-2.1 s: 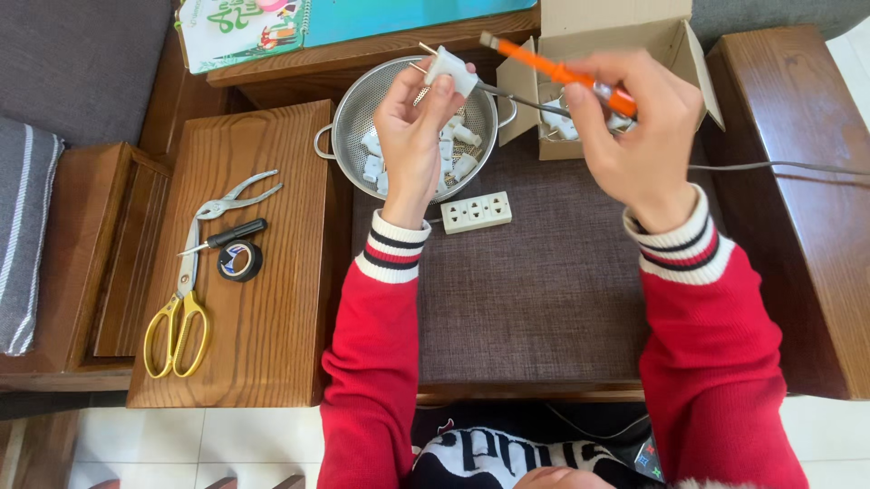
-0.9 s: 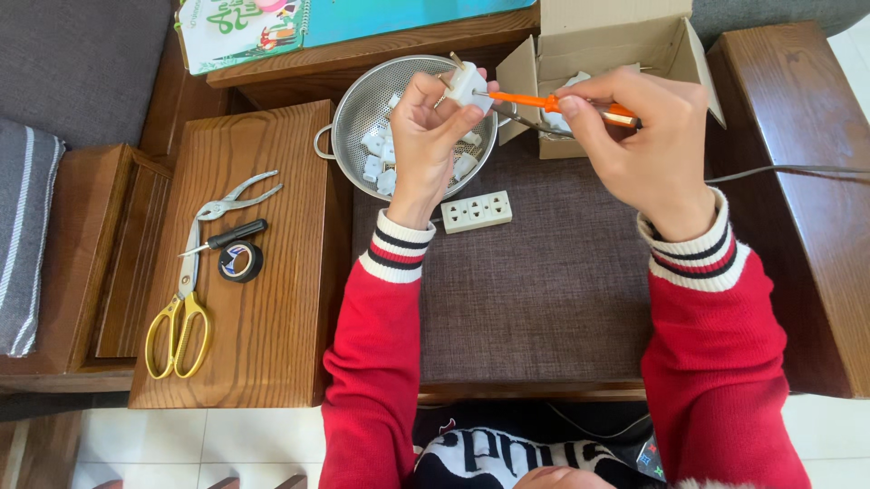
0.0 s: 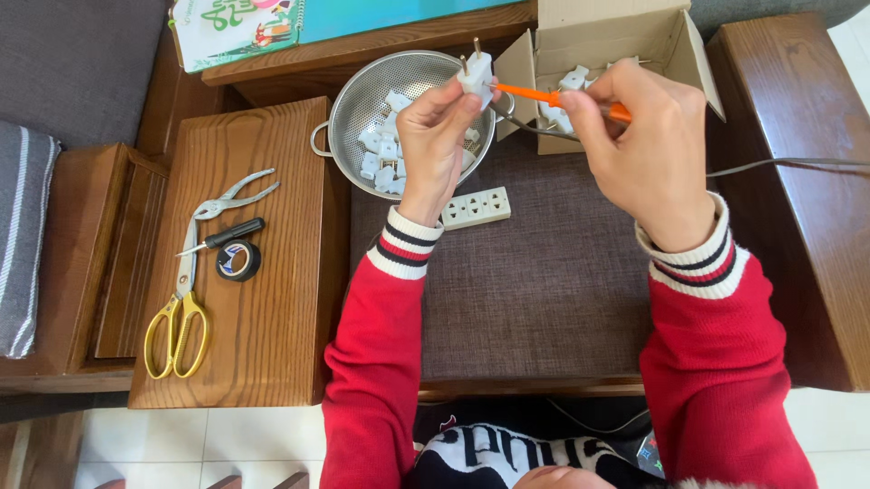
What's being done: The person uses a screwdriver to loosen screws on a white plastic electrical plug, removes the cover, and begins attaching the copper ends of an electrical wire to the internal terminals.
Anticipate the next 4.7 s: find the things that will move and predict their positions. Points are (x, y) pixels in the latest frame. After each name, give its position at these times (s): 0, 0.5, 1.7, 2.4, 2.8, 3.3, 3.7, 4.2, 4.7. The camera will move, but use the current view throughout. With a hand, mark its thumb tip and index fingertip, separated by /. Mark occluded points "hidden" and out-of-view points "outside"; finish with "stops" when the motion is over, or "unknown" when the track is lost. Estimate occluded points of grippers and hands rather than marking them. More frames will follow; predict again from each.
orange screwdriver: (560, 99) (574, 101) (604, 120) (613, 142) (614, 138) (616, 139) (617, 141) stops
white plug casing half: (480, 77) (489, 80) (552, 142) (550, 183) (546, 185) (545, 184) (538, 183) (536, 182) (542, 188)
white plug casing half: (473, 82) (483, 83) (551, 146) (551, 186) (554, 191) (558, 193) (552, 194) stops
dark electrical wire: (551, 132) (561, 151) (601, 229) (588, 259) (593, 260) (600, 258) (596, 258) (603, 258) (604, 254)
brass plug pin: (477, 46) (490, 45) hidden (558, 171) (568, 175) (572, 176) (566, 177) (559, 178) hidden
brass plug pin: (464, 62) (475, 54) hidden hidden (558, 170) hidden hidden hidden hidden
left hand: (477, 101)/(467, 81) (483, 99)/(480, 83) (546, 141)/(550, 137) (567, 194)/(555, 182) (550, 190)/(556, 172) (551, 198)/(565, 184) (553, 191)/(553, 178) (549, 199)/(547, 190) (533, 185)/(552, 196)
right hand: (568, 91)/(593, 112) (581, 82)/(601, 77) (612, 108)/(619, 85) (615, 105)/(636, 108) (623, 110)/(647, 126) (626, 113)/(642, 118) (625, 117)/(642, 122) (622, 120)/(639, 118) (618, 126)/(635, 124)

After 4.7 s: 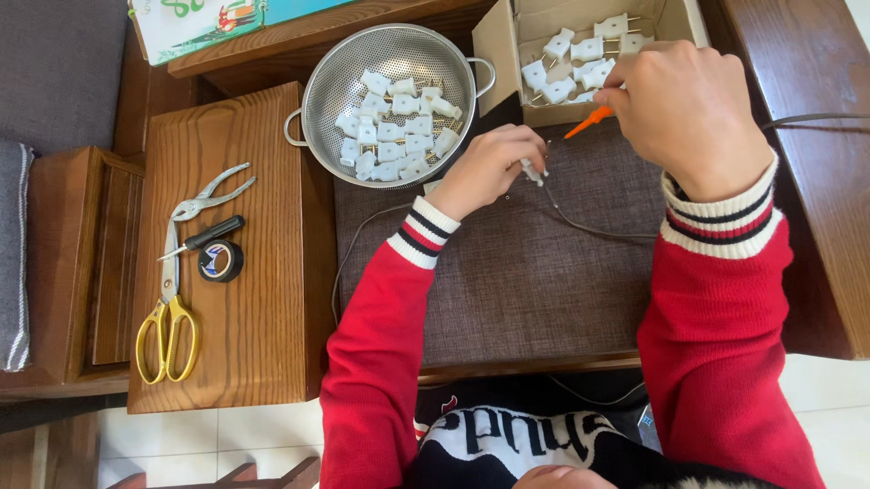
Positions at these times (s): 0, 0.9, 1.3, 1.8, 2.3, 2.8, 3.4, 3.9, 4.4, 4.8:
orange screwdriver: (597, 115) (558, 163) (572, 147) (566, 145) (574, 142) (551, 102) (548, 34) (528, 55) (520, 53) (516, 56)
white plug casing half: (525, 164) (516, 146) (523, 162) (529, 189) stops
white plug casing half: (534, 174) (538, 163) (549, 144) (549, 142) (517, 158) (529, 161) stops
dark electrical wire: (591, 231) (596, 223) (605, 219) (605, 219) (605, 214) (596, 191) (522, 91) (493, 96) (521, 135) (523, 137)
brass plug pin: hidden hidden (561, 132) (561, 133) (561, 134) (534, 101) (397, 31) (341, 22) (416, 35) (428, 39)
brass plug pin: hidden hidden (550, 125) (552, 130) (555, 134) (528, 103) (394, 44) (329, 37) (402, 42) (414, 46)
left hand: (515, 162)/(535, 173) (518, 158)/(539, 153) (532, 183)/(542, 145) (552, 149)/(553, 126) (529, 157)/(538, 139) (536, 122)/(536, 109) (411, 59)/(415, 40) (357, 50)/(359, 41) (421, 59)/(418, 43) (434, 64)/(428, 47)
right hand: (600, 93)/(619, 90) (552, 134)/(565, 146) (572, 122)/(582, 135) (566, 121)/(581, 131) (572, 117)/(586, 126) (550, 86)/(557, 87) (550, 39)/(555, 16) (538, 52)/(542, 47) (528, 49)/(532, 42) (523, 56)/(525, 45)

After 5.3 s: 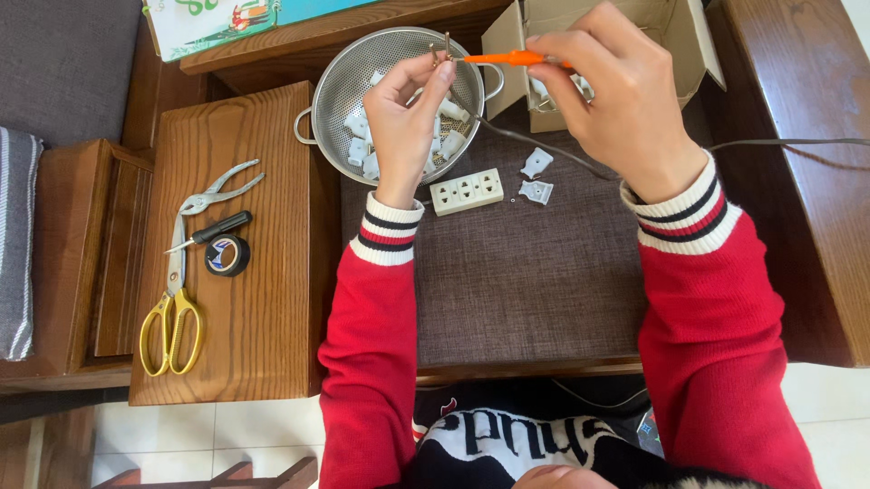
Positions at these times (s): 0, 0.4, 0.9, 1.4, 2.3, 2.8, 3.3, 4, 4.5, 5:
orange screwdriver: (526, 58) (517, 61) (520, 64) (536, 59) (521, 66) (532, 65) (530, 65) (539, 56) (525, 83) (501, 111)
dark electrical wire: (533, 140) (534, 135) (533, 145) (536, 143) (546, 147) (558, 153) (554, 153) (556, 155) (509, 128) (483, 96)
brass plug pin: (447, 45) (436, 47) (442, 57) (439, 63) (438, 56) (437, 58) (437, 59) (443, 60) (442, 61) (452, 58)
brass plug pin: (432, 52) (420, 52) (431, 55) (429, 63) (430, 60) (429, 61) (428, 63) (435, 63) (435, 64) (446, 63)
left hand: (452, 69)/(446, 57) (443, 65)/(441, 55) (456, 74)/(455, 58) (454, 77)/(460, 62) (454, 70)/(458, 58) (454, 73)/(458, 60) (451, 74)/(457, 60) (454, 73)/(461, 63) (463, 72)/(466, 56) (467, 69)/(473, 57)
right hand: (535, 55)/(534, 46) (531, 60)/(525, 48) (530, 66)/(524, 48) (545, 56)/(537, 44) (528, 72)/(529, 65) (553, 34)/(546, 48) (560, 35)/(548, 51) (537, 65)/(550, 48) (507, 98)/(526, 101) (490, 119)/(508, 128)

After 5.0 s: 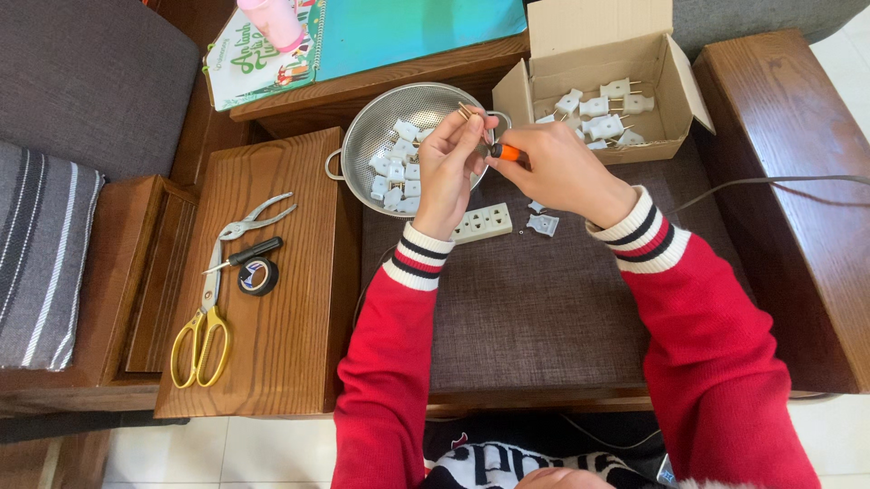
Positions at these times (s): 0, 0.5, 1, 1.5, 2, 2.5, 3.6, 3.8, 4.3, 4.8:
orange screwdriver: (508, 152) (537, 114) (557, 110) (547, 113) (553, 108) (533, 116) (540, 107) stops
dark electrical wire: (492, 140) (519, 158) (561, 181) (560, 180) (562, 181) (534, 171) (560, 188) stops
right hand: (499, 159)/(514, 166) (514, 118)/(513, 119) (549, 100)/(569, 98) (534, 106)/(557, 106) (543, 94)/(565, 99) (539, 114)/(546, 109) (543, 97)/(571, 110) (553, 94)/(565, 95) (542, 102)/(563, 84) (543, 90)/(572, 111)

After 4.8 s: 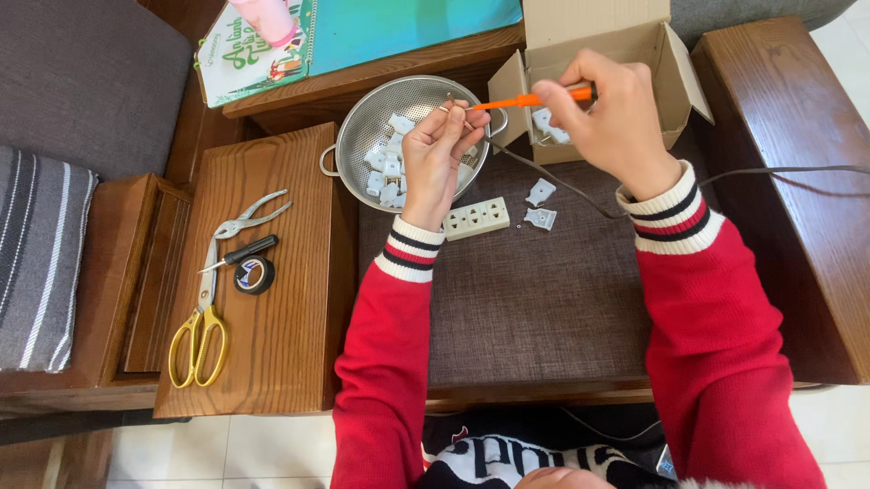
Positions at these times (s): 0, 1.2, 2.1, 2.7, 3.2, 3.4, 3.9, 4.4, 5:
orange screwdriver: (536, 99) (570, 92) (557, 149) (536, 140) (531, 144) (532, 137) (568, 82) (531, 133) (525, 134)
dark electrical wire: (560, 181) (563, 188) (568, 192) (578, 199) (575, 204) (575, 200) (529, 146) (488, 128) (485, 123)
brass plug pin: (451, 101) hidden (563, 218) stops
brass plug pin: (446, 110) hidden (508, 125) (481, 118) (476, 125) (472, 116) (431, 94) (438, 108) (435, 99)
left hand: (460, 111)/(470, 104) (481, 121)/(490, 114) (509, 129)/(509, 111) (484, 125)/(491, 109) (495, 136)/(494, 117) (489, 126)/(489, 112) (445, 105)/(447, 85) (461, 121)/(463, 91) (458, 110)/(440, 82)
right hand: (538, 81)/(568, 102) (561, 63)/(577, 82) (551, 161)/(568, 152) (511, 154)/(543, 157) (506, 162)/(518, 189) (509, 156)/(518, 176) (545, 78)/(566, 102) (508, 145)/(540, 147) (502, 143)/(519, 136)

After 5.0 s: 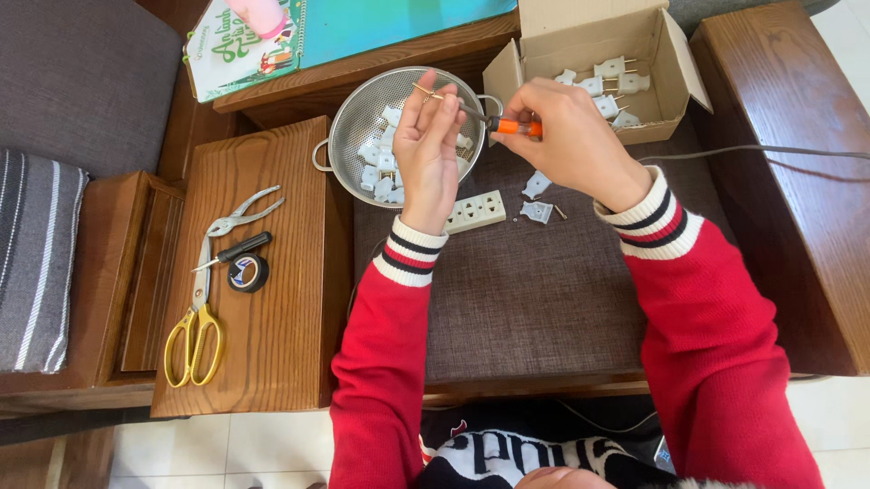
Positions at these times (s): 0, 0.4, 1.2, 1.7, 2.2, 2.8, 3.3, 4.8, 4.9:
orange screwdriver: (519, 126) (549, 80) (559, 84) (559, 78) (567, 79) (553, 90) (556, 86) (529, 130) (527, 130)
dark electrical wire: (478, 115) (511, 132) (546, 152) (548, 153) (550, 157) (549, 156) (550, 156) (492, 128) (491, 126)
brass plug pin: (427, 91) (434, 85) (460, 99) (463, 102) (473, 108) (465, 101) (469, 102) (457, 98) (457, 100)
left hand: (451, 103)/(432, 74) (451, 100)/(444, 77) (471, 111)/(480, 99) (476, 113)/(485, 102) (479, 115)/(491, 107) (470, 112)/(482, 102) (475, 112)/(487, 105) (467, 108)/(480, 101) (467, 107)/(480, 103)
right hand: (497, 136)/(514, 128) (526, 85)/(510, 79) (539, 76)/(556, 78) (537, 73)/(585, 42) (578, 62)/(591, 35) (585, 47)/(575, 68) (592, 43)/(581, 69) (501, 142)/(534, 145) (501, 141)/(541, 145)

